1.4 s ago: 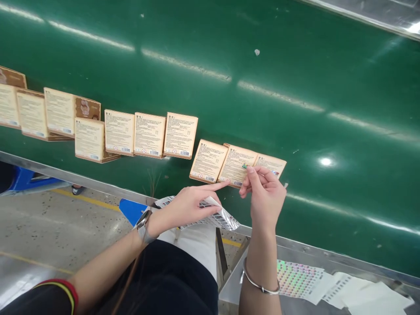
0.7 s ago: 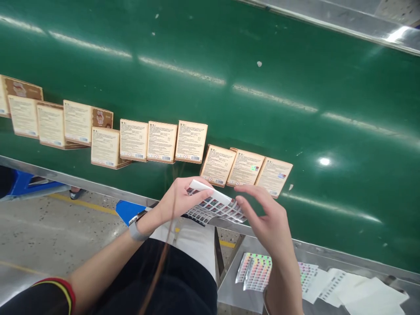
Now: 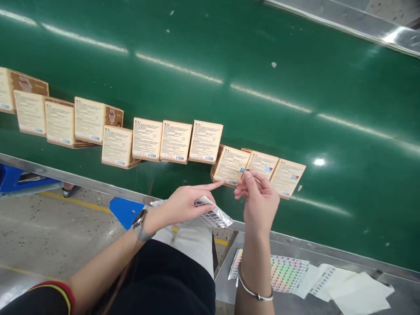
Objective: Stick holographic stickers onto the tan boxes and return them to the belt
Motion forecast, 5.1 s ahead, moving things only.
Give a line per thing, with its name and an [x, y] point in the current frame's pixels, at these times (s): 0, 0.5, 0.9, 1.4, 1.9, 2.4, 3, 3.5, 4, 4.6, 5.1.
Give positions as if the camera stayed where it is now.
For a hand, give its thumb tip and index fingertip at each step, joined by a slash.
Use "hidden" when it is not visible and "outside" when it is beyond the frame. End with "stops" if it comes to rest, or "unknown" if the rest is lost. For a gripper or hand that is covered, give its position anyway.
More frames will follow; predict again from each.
holographic sticker sheet: [210, 215] [211, 216] [208, 216] [187, 198] [177, 192] [172, 193] [161, 186] [153, 185] [154, 186] [151, 195] [150, 184]
left hand: [213, 207]/[213, 212] [213, 207]/[214, 214] [210, 206]/[211, 212] [182, 181]/[183, 186] [176, 175]/[180, 178] [172, 176]/[175, 181] [154, 169]/[158, 175] [151, 174]/[157, 165] [160, 175]/[157, 184] [172, 187]/[170, 188] [157, 174]/[160, 179]
right hand: [247, 172]/[246, 174] [246, 165]/[245, 169] [252, 162]/[258, 170] [217, 200]/[213, 197] [226, 164]/[226, 168] [223, 143]/[226, 149] [193, 172]/[192, 167] [176, 187]/[171, 189] [176, 181]/[169, 183] [196, 145]/[202, 153] [164, 176]/[165, 176]

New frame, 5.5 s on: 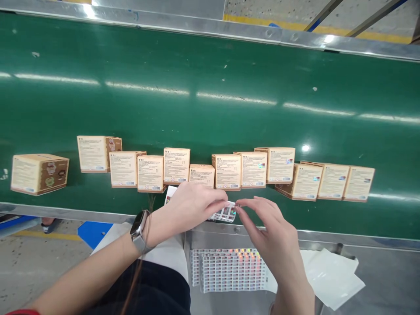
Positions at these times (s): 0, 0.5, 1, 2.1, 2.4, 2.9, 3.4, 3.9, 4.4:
holographic sticker sheet: [220, 213] [195, 221] [188, 229] [101, 225] [95, 212] [24, 214] [23, 219] [40, 219] [53, 212]
tan box: [201, 175] [201, 175] [201, 175] [212, 169] [191, 165] [109, 162] [128, 161] stops
tan box: [177, 165] [177, 165] [177, 165] [192, 166] [173, 161] [91, 155] [110, 155] stops
tan box: [150, 173] [150, 173] [150, 173] [169, 166] [151, 160] [65, 151] [86, 152] stops
tan box: [123, 169] [123, 169] [123, 169] [144, 170] [127, 164] [40, 151] [61, 152] stops
tan box: [95, 154] [95, 154] [95, 154] [116, 160] [99, 153] [14, 135] [40, 137] stops
tan box: [39, 174] [39, 174] [39, 174] [84, 178] [87, 152] outside [9, 132] stops
left hand: [227, 201]/[217, 209] [209, 211]/[203, 212] [201, 225]/[196, 228] [82, 205]/[88, 213] [82, 190]/[90, 195] [26, 200]/[36, 207] [19, 208]/[39, 209] [50, 211]/[50, 218] [59, 210]/[61, 217]
right hand: [240, 209]/[236, 207] [246, 174]/[245, 178] [242, 167]/[248, 170] [210, 175]/[208, 149] [186, 173]/[180, 144] [71, 179]/[79, 156] [23, 210]/[47, 205] [44, 213]/[50, 215] [59, 212]/[57, 218]

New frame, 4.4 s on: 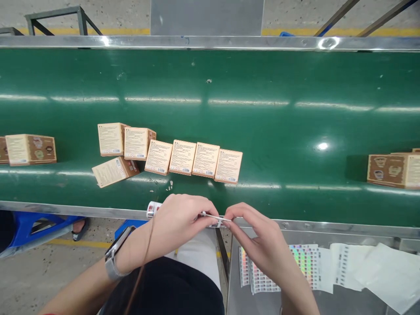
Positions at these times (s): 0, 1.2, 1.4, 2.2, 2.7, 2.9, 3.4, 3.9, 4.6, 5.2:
holographic sticker sheet: [211, 220] [183, 208] [181, 207] [165, 196] [149, 198] [145, 199] [135, 198] [122, 193] [108, 195] [81, 202]
left hand: [213, 217]/[216, 224] [198, 195]/[193, 202] [197, 196]/[192, 203] [170, 191]/[168, 197] [152, 187]/[154, 194] [147, 188]/[151, 195] [138, 192]/[132, 194] [122, 189]/[119, 198] [101, 192]/[103, 196] [82, 194]/[83, 199]
right hand: [229, 219]/[226, 226] [237, 163]/[235, 166] [233, 161]/[234, 165] [181, 190]/[175, 188] [208, 156]/[214, 160] [203, 155]/[209, 160] [166, 166]/[175, 159] [130, 191]/[126, 188] [172, 153]/[181, 160] [143, 174]/[145, 140]

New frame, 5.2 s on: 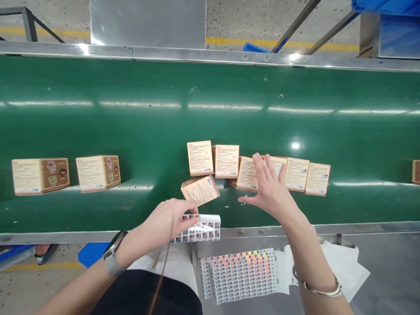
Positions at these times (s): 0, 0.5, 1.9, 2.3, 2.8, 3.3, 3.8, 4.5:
holographic sticker sheet: [197, 228] [176, 246] [66, 260] [25, 285] [20, 241] [54, 248] [55, 248] outside
tan box: [247, 173] [247, 173] [172, 167] [100, 184] stops
tan box: [226, 161] [226, 161] [153, 169] [77, 181] stops
tan box: [200, 157] [200, 157] [130, 170] [52, 180] stops
tan box: [201, 190] [195, 196] [112, 175] [32, 182] [28, 183] stops
tan box: [98, 172] [98, 172] [90, 178] [13, 182] [3, 185] stops
tan box: [40, 176] [40, 176] [40, 176] outside outside stops
left hand: [196, 219]/[194, 224] [174, 228]/[174, 233] [70, 239]/[74, 246] [45, 243]/[52, 243] [23, 232]/[28, 240] [74, 236]/[68, 239] [70, 236]/[64, 239] [10, 227]/[8, 234]
right hand: [238, 190]/[254, 155] [194, 204]/[206, 196] [171, 180]/[155, 149] [91, 198]/[84, 164] [36, 232]/[30, 235] [102, 184]/[112, 185] [102, 180]/[118, 181] [18, 225]/[11, 228]

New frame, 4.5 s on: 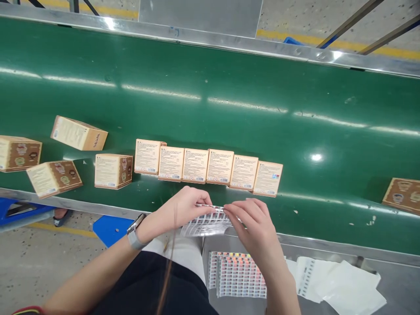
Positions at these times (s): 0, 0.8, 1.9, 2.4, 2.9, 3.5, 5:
holographic sticker sheet: [207, 222] [193, 217] [157, 209] [144, 211] [119, 202] [120, 197] [72, 196]
left hand: [215, 210]/[209, 215] [191, 210]/[187, 215] [153, 198]/[154, 207] [138, 199]/[142, 208] [121, 196]/[126, 195] [112, 186]/[112, 195] [61, 181]/[65, 195]
right hand: [229, 210]/[223, 211] [249, 168]/[251, 173] [219, 175]/[222, 177] [224, 163]/[232, 167] [129, 198]/[130, 191] [153, 184]/[151, 186] [94, 187]/[89, 189]

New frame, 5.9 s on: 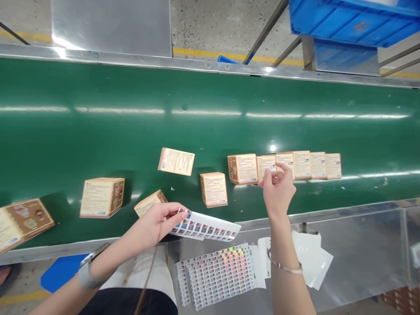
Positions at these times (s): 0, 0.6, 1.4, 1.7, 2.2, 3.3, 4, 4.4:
holographic sticker sheet: [205, 227] [167, 223] [161, 232] [152, 264] [132, 272] [40, 257] outside outside
tan box: [213, 189] [213, 189] [213, 189] [213, 189] [169, 202] [164, 196] [73, 216] outside
tan box: [176, 161] [176, 161] [176, 161] [176, 161] [176, 161] [176, 197] [84, 214] outside
tan box: [150, 204] [150, 204] [150, 204] [150, 204] [144, 207] [147, 196] [53, 219] outside
tan box: [102, 197] [102, 197] [102, 197] [102, 197] [102, 197] [117, 197] [24, 221] outside
tan box: [24, 224] [24, 224] [24, 224] [24, 224] [24, 224] [24, 224] outside outside
left hand: [190, 213]/[187, 225] [170, 206]/[165, 224] [148, 216]/[135, 233] [137, 245]/[134, 262] [120, 242]/[129, 256] outside/[38, 217] outside outside
right hand: [266, 170]/[271, 166] [180, 216]/[173, 218] [255, 162]/[262, 164] [214, 185]/[235, 173] [150, 212]/[177, 188] [178, 208]/[172, 178] [94, 224]/[71, 197] outside

